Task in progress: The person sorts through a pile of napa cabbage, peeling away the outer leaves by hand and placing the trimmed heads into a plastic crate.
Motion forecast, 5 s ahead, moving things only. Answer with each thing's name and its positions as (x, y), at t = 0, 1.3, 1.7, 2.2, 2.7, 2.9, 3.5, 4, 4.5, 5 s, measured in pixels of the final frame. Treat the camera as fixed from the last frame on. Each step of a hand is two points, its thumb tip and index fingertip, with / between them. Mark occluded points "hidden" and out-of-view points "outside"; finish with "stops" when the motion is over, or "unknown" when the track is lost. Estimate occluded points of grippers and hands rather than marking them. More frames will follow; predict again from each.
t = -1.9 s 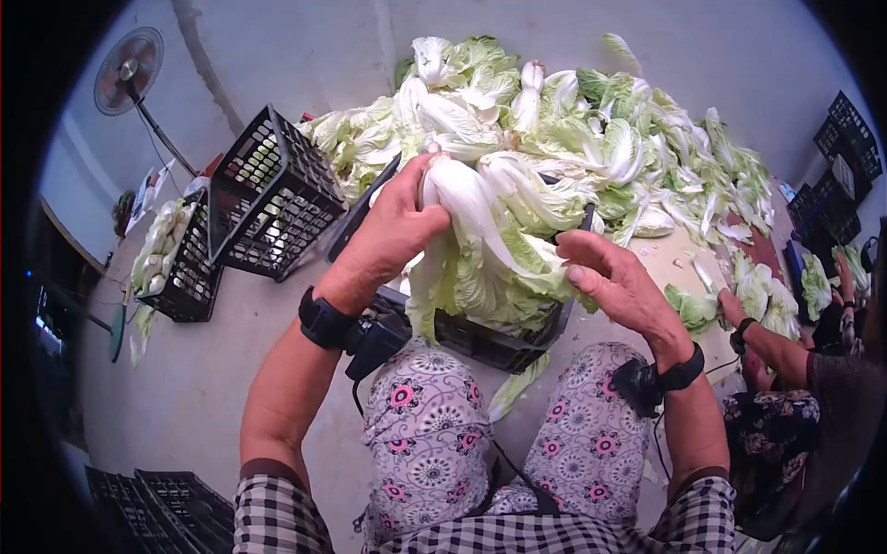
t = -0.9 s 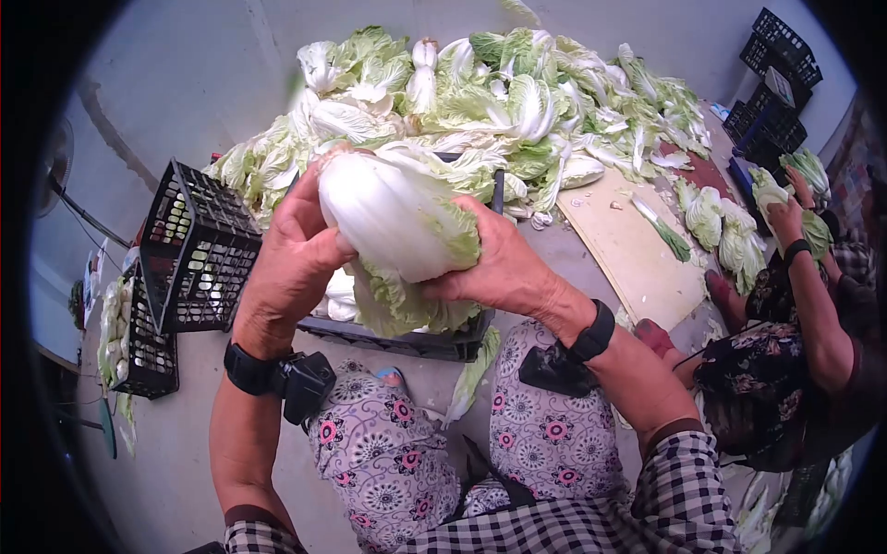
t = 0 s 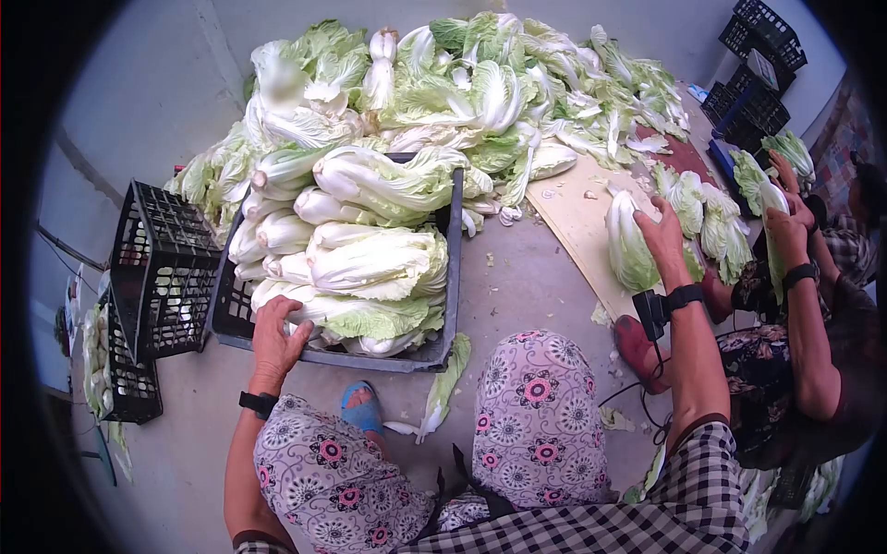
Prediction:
napa cabbage with loose pale green leaves: (632, 242) (637, 224) (637, 224) (637, 224) (637, 224) (637, 224) (637, 224) (637, 224) hidden hidden
large pale napa cabbage: (384, 183) (369, 186) (391, 197) (361, 183) (327, 257) (321, 264) (352, 267) (340, 281) (318, 296) (319, 286)
left hand: (306, 327)/(295, 308) (310, 325)/(297, 312) (309, 329)/(299, 319) (225, 273)/(219, 214) (311, 243)/(300, 167) (299, 251)/(287, 182) (320, 244)/(325, 205) (322, 278)/(327, 226) (314, 264)/(324, 223) (314, 268)/(322, 214)
right hand: (637, 213)/(655, 197) (379, 197)/(387, 144) (400, 209)/(403, 138) (387, 156)/(411, 67) (347, 223)/(380, 78) (371, 276)/(365, 143) (376, 235)/(386, 140) (387, 250)/(378, 171) (376, 264)/(349, 176) (414, 226)/(356, 161)

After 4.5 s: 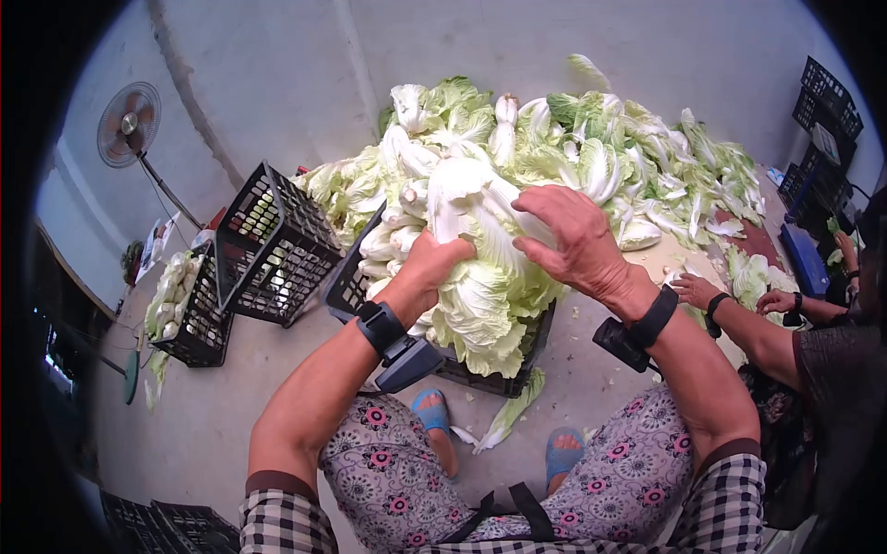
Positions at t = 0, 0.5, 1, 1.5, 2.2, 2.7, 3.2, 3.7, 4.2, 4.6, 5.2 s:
large pale napa cabbage: (485, 260) (485, 255) (484, 252) (507, 221) (562, 186) (640, 165) (702, 216) (702, 292) (670, 285) stops
left hand: (474, 248)/(481, 227) (472, 252)/(480, 221) (467, 248)/(472, 220) (478, 212)/(486, 187) (468, 220)/(468, 167) (440, 166)/(477, 172) (497, 235)/(504, 234) (491, 250)/(493, 252) (491, 240)/(496, 238) (429, 240)/(436, 234) (428, 245)/(434, 241)
right hand: (524, 253)/(522, 192) (550, 237)/(527, 185) (532, 255)/(552, 175) (516, 245)/(548, 184) (508, 257)/(545, 150) (564, 186)/(586, 133) (700, 220)/(711, 206) (712, 289)/(713, 287) (643, 250)/(644, 240) (526, 277)/(527, 244) (505, 286)/(496, 271)

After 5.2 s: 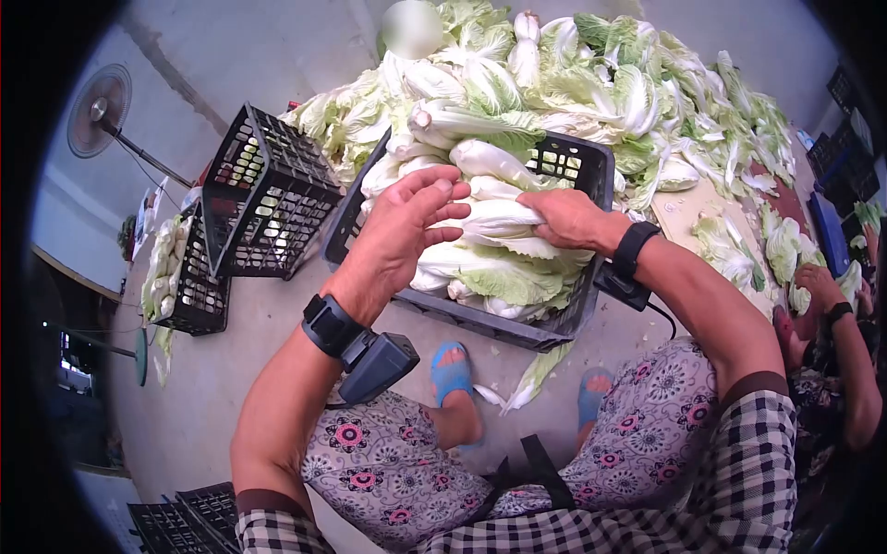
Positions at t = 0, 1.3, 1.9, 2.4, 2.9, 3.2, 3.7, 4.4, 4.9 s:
white crinkled napa cabbage: (510, 224) (503, 238) (507, 224) (512, 227) (507, 207) (502, 194) (553, 166) (712, 179) (716, 260)
left hand: (449, 182)/(455, 175) (506, 218)/(471, 150) (486, 183)/(482, 166) (488, 190)/(471, 164) (487, 180)/(493, 160) (465, 150)/(484, 139) (539, 136)/(546, 146) (619, 226)/(606, 213) (584, 216)/(577, 213)
right hand: (541, 227)/(530, 208) (485, 164)/(499, 100) (543, 184)/(536, 144) (531, 236)/(515, 162) (524, 200)/(527, 127) (561, 237)/(509, 164) (590, 182)/(564, 137) (725, 184)/(722, 166) (736, 238)/(753, 224)

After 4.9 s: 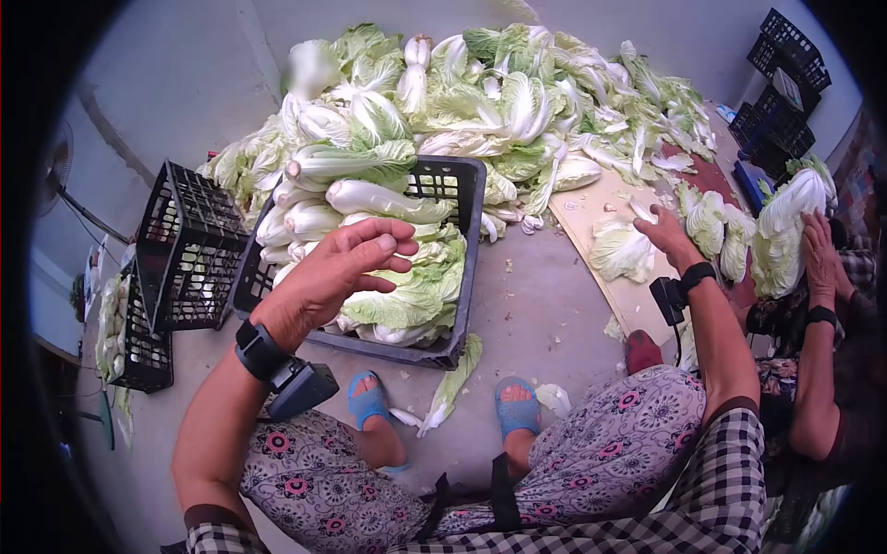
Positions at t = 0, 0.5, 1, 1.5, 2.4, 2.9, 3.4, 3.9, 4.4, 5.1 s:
white crinkled napa cabbage: (624, 247) (656, 249) (656, 249) (656, 249) (656, 249) hidden hidden hidden hidden hidden
green-leafed napa cabbage: (351, 163) (351, 163) (320, 167) (314, 144) (371, 250) (392, 253) (400, 237) (392, 252) (373, 218) (593, 232)
left hand: (395, 237)/(408, 233) (370, 268)/(386, 262) (320, 258)/(339, 259) (271, 259)/(290, 255) (329, 226)/(324, 184) (353, 238)/(360, 193) (367, 237)/(334, 170) (350, 241)/(350, 175) (327, 185)/(345, 162) (397, 217)/(407, 208)
right hand: (634, 221)/(654, 203) (438, 176)/(439, 148) (319, 193)/(317, 141) (303, 169)/(314, 121) (364, 258)/(355, 124) (408, 230)/(378, 139) (380, 211)/(389, 127) (384, 218)/(391, 142) (379, 235)/(401, 137) (603, 231)/(612, 213)

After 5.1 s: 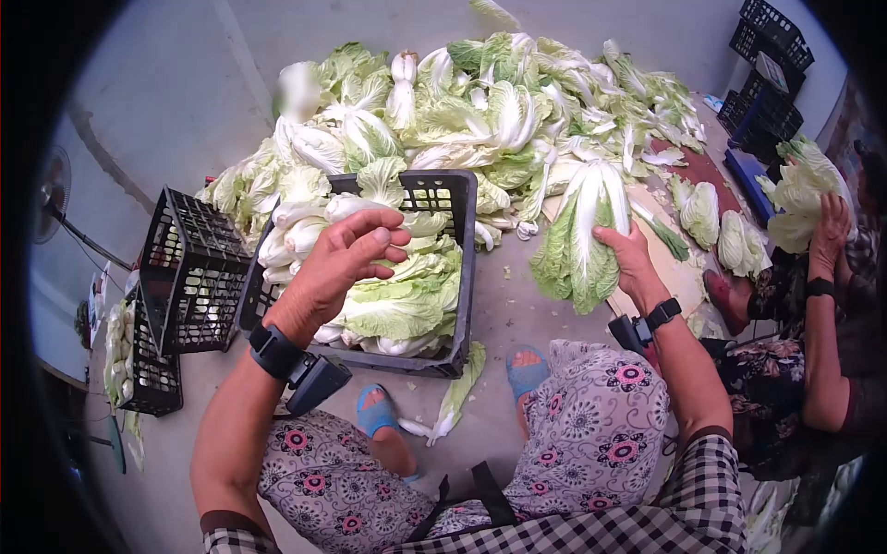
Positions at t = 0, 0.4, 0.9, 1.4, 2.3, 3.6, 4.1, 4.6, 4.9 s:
green-leafed napa cabbage: (585, 233) (627, 240) (605, 227) (605, 227) hidden hidden hidden hidden hidden
slender white napa cabbage: (385, 215) (385, 215) (385, 215) (394, 220) (427, 209) (450, 217) (457, 212) (455, 213) (449, 204)
left hand: (389, 231)/(399, 221) (372, 235)/(381, 230) (317, 238)/(314, 223) (357, 220)/(350, 193) (312, 200)/(311, 192) (368, 201)/(376, 223) (377, 199)/(384, 220) (377, 197)/(383, 219) (364, 196)/(378, 219)
right hand: (594, 230)/(602, 212) (647, 235)/(654, 237) (510, 211)/(507, 199) (481, 242)/(473, 227) (435, 213)/(385, 214) (492, 224)/(457, 229) (517, 226)/(491, 227) (501, 222)/(478, 216) (492, 251)/(489, 230)

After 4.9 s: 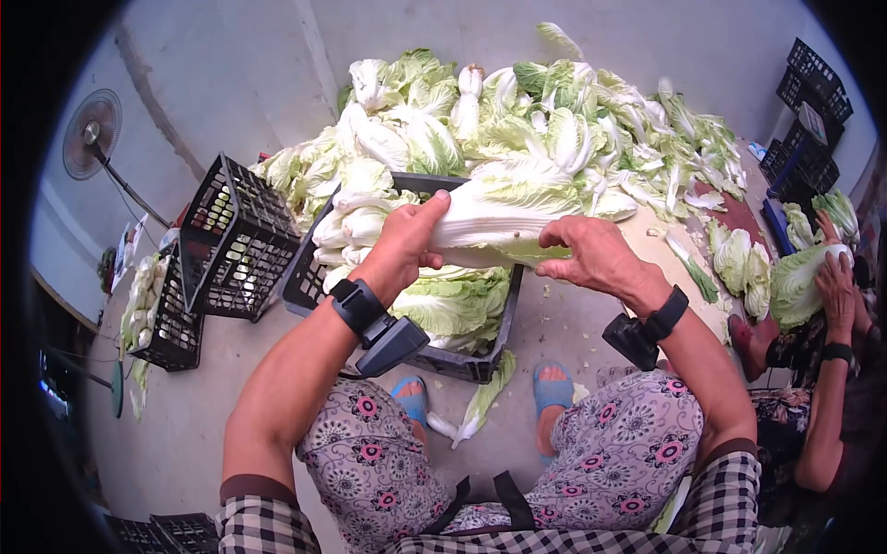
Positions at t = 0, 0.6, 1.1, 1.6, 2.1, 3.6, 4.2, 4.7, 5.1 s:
slender white napa cabbage: (506, 216) (503, 228) (507, 231) (517, 240) (511, 239) (510, 230) (506, 229) (508, 224) (506, 222)
left hand: (443, 191)/(450, 216) (431, 193)/(438, 221) (445, 201)/(452, 223) (479, 214)/(472, 229) (469, 212)/(466, 231) (475, 215)/(465, 219) (473, 217)/(461, 218) (468, 214)/(457, 213) (470, 214)/(456, 208)
right hand: (551, 260)/(550, 241) (581, 236)/(585, 229) (579, 246)/(583, 233) (543, 255)/(541, 245) (564, 260)/(564, 240) (563, 237)/(549, 227) (554, 244)/(539, 242) (576, 247)/(566, 243) (544, 293)/(536, 283)

